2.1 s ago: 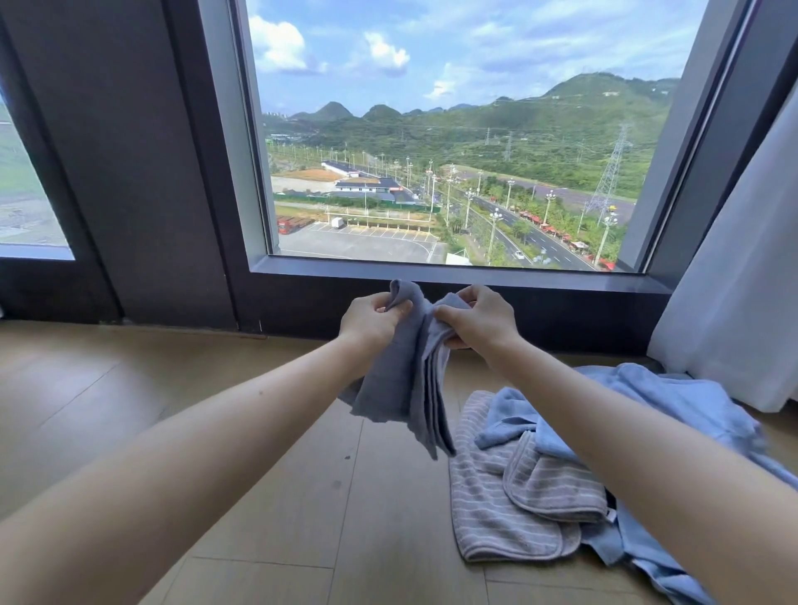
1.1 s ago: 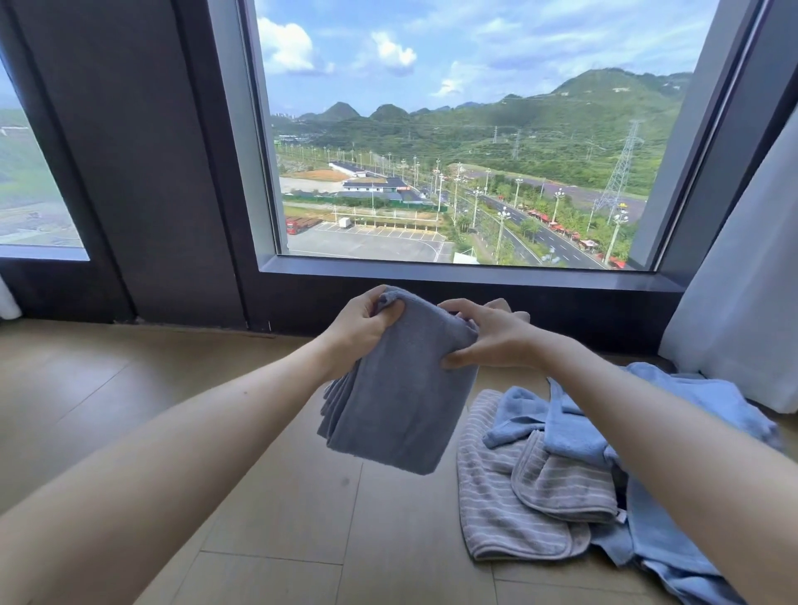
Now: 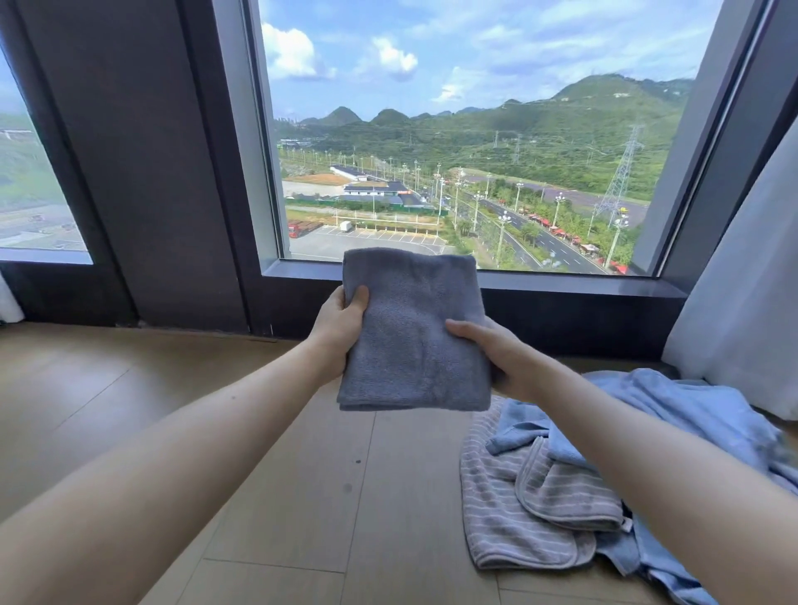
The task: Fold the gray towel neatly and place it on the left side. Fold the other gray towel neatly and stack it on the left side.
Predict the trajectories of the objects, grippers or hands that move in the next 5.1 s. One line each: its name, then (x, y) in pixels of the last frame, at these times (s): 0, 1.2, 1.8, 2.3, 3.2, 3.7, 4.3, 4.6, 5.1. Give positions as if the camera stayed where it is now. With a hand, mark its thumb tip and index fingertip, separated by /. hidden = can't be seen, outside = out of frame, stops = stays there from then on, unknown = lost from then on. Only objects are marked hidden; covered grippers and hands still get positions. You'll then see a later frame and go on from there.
gray towel: (413, 331) (365, 380) (329, 387) stops
gray towel with white label: (680, 418) (680, 418) (680, 418) (680, 418) (653, 517) (539, 421) (367, 409) (370, 398) (415, 391)
left hand: (366, 282)/(376, 290) (336, 366)/(333, 343) (405, 374)/(408, 361) (623, 399)/(622, 388) (641, 386)/(640, 381) (511, 269)/(515, 269) (372, 249)/(364, 225) (359, 232)/(349, 208) (423, 217)/(411, 226)
right hand: (437, 322)/(440, 320) (375, 379)/(378, 361) (444, 382)/(442, 372) (664, 412)/(669, 389) (627, 404)/(638, 408) (510, 315)/(520, 324) (412, 264)/(393, 225) (390, 283)/(382, 299) (440, 238)/(453, 251)

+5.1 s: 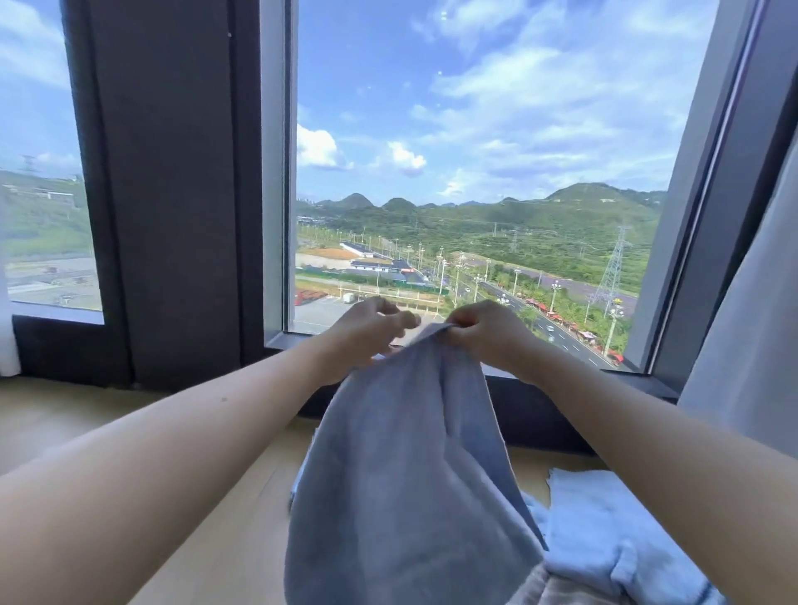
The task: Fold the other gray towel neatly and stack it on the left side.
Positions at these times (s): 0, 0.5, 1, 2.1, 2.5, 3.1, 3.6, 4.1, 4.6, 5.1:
gray towel with white label: (405, 480) (430, 475) (423, 490) (395, 472) (382, 471) (374, 496) (377, 493) (357, 506) (392, 476) (375, 459)
left hand: (420, 315)/(409, 322) (434, 313)/(447, 322) (442, 353)/(437, 334) (383, 326)/(386, 343) (358, 330)/(360, 342) (406, 353)/(404, 366) (353, 400)/(365, 407) (390, 373)/(388, 375) (392, 351)/(390, 359) (400, 302)/(398, 314)
right hand: (435, 334)/(446, 347) (470, 355)/(477, 361) (438, 334)/(442, 339) (459, 349)/(475, 369) (469, 358)/(478, 365) (405, 364)/(399, 362) (445, 337)/(439, 335) (387, 376)/(389, 376) (404, 346)/(404, 324) (402, 307)/(410, 319)

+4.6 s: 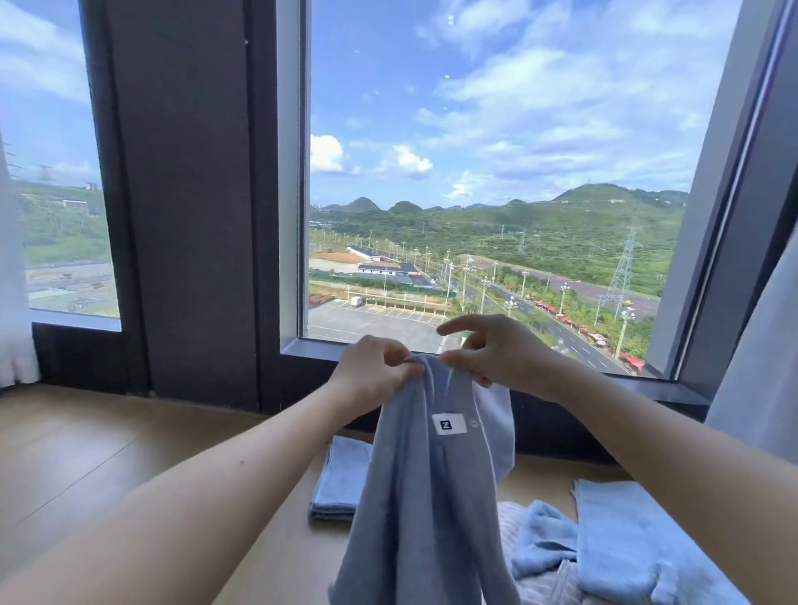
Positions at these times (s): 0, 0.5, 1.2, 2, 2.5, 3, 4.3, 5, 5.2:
gray towel with white label: (424, 493) (409, 476) (416, 440) (405, 457) (427, 470) (425, 479) (455, 492) (416, 492) (420, 492)
left hand: (423, 362)/(420, 370) (434, 312)/(433, 324) (430, 307)/(436, 319) (425, 321)/(419, 335) (432, 347)/(402, 358) (433, 354)/(431, 367) (428, 384)/(425, 390) (423, 377)/(423, 374) (421, 378)/(427, 372)
right hand: (437, 357)/(434, 334) (436, 316)/(445, 329) (421, 327)/(424, 325) (414, 333)/(421, 333) (446, 321)/(454, 326) (417, 373)/(414, 366) (472, 387)/(474, 387) (438, 380)/(432, 377) (435, 378)/(435, 381)

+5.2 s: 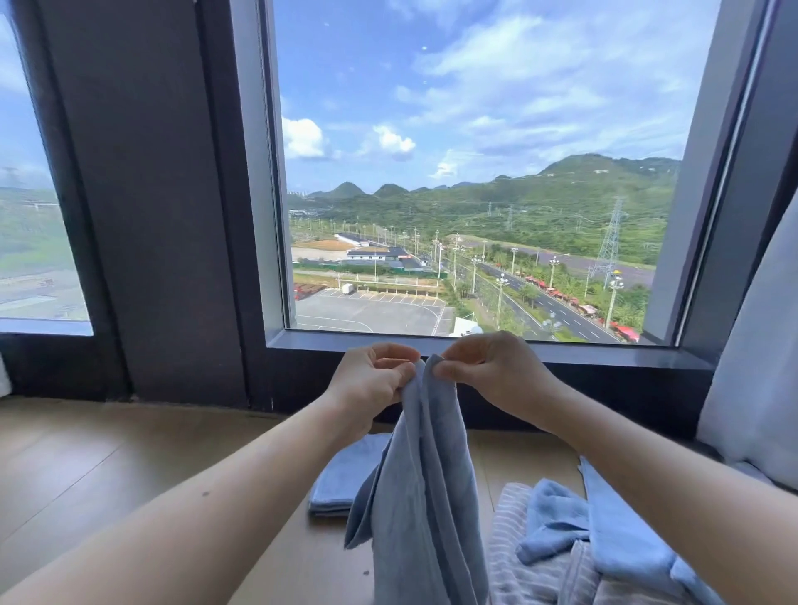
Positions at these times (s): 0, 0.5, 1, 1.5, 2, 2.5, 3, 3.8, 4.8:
gray towel with white label: (421, 493) (438, 495) (433, 490) (426, 492) (420, 483) (407, 471) (450, 505) (438, 505) (395, 490)
left hand: (415, 364)/(421, 358) (428, 349)/(422, 349) (432, 350)/(422, 341) (431, 362)/(443, 357) (398, 321)/(408, 322) (362, 336)/(352, 334) (446, 401)/(457, 381) (427, 397)/(428, 361) (404, 391)/(408, 393)
right hand: (431, 364)/(431, 367) (425, 365)/(440, 374) (427, 355)/(433, 351) (431, 346)/(440, 363) (428, 435)/(425, 428) (455, 378)/(461, 384) (438, 393)/(443, 391) (450, 386)/(447, 390) (430, 402)/(430, 370)

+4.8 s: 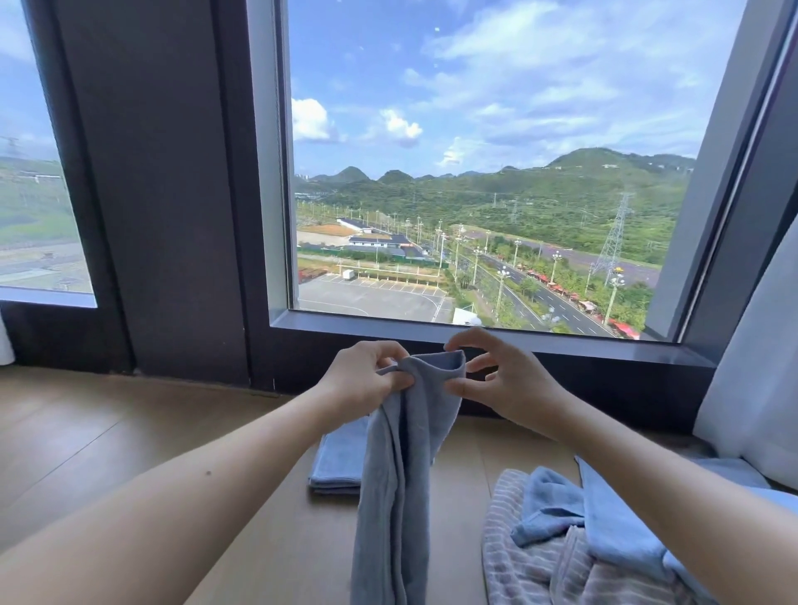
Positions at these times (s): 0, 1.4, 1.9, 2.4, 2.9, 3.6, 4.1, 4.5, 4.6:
gray towel with white label: (401, 468) (415, 482) (425, 474) (403, 467) (400, 463) (435, 471) (433, 470) (434, 465) (430, 463)
left hand: (412, 372)/(417, 374) (439, 372)/(428, 354) (419, 365)/(428, 350) (411, 348)/(427, 339) (370, 342)/(390, 341) (381, 345)/(383, 350) (382, 338)/(381, 338) (370, 338)/(375, 326) (368, 328)/(376, 318)
right hand: (439, 384)/(441, 351) (436, 361)/(429, 373) (447, 349)/(424, 374) (458, 372)/(464, 399) (465, 375)/(480, 390) (474, 352)/(490, 349) (488, 351)/(510, 356) (478, 349)/(489, 355) (480, 346)/(490, 350)

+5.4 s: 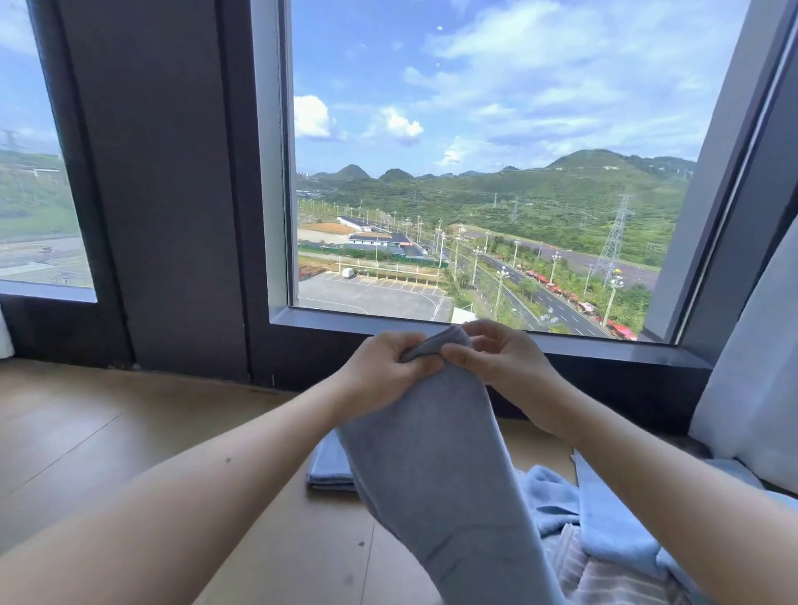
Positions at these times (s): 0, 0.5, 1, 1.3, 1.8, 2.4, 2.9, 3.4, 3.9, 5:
gray towel with white label: (443, 474) (404, 454) (418, 457) (434, 434) (398, 472) (422, 484) (395, 450) (430, 472) (420, 448) (430, 439)
left hand: (449, 357)/(440, 373) (411, 315)/(420, 320) (404, 311)/(412, 316) (366, 295)/(375, 296) (404, 336)/(408, 344) (415, 410)/(410, 394) (406, 362)/(395, 319) (446, 393)/(428, 337) (418, 365)/(420, 382) (410, 368)/(415, 365)
right hand: (436, 351)/(441, 343) (430, 399)/(414, 370) (438, 413)/(438, 418) (472, 415)/(465, 412) (441, 389)/(443, 371) (436, 359)/(428, 362) (484, 344)/(487, 337) (425, 353)/(429, 356) (436, 343)/(443, 309) (414, 396)/(417, 312)

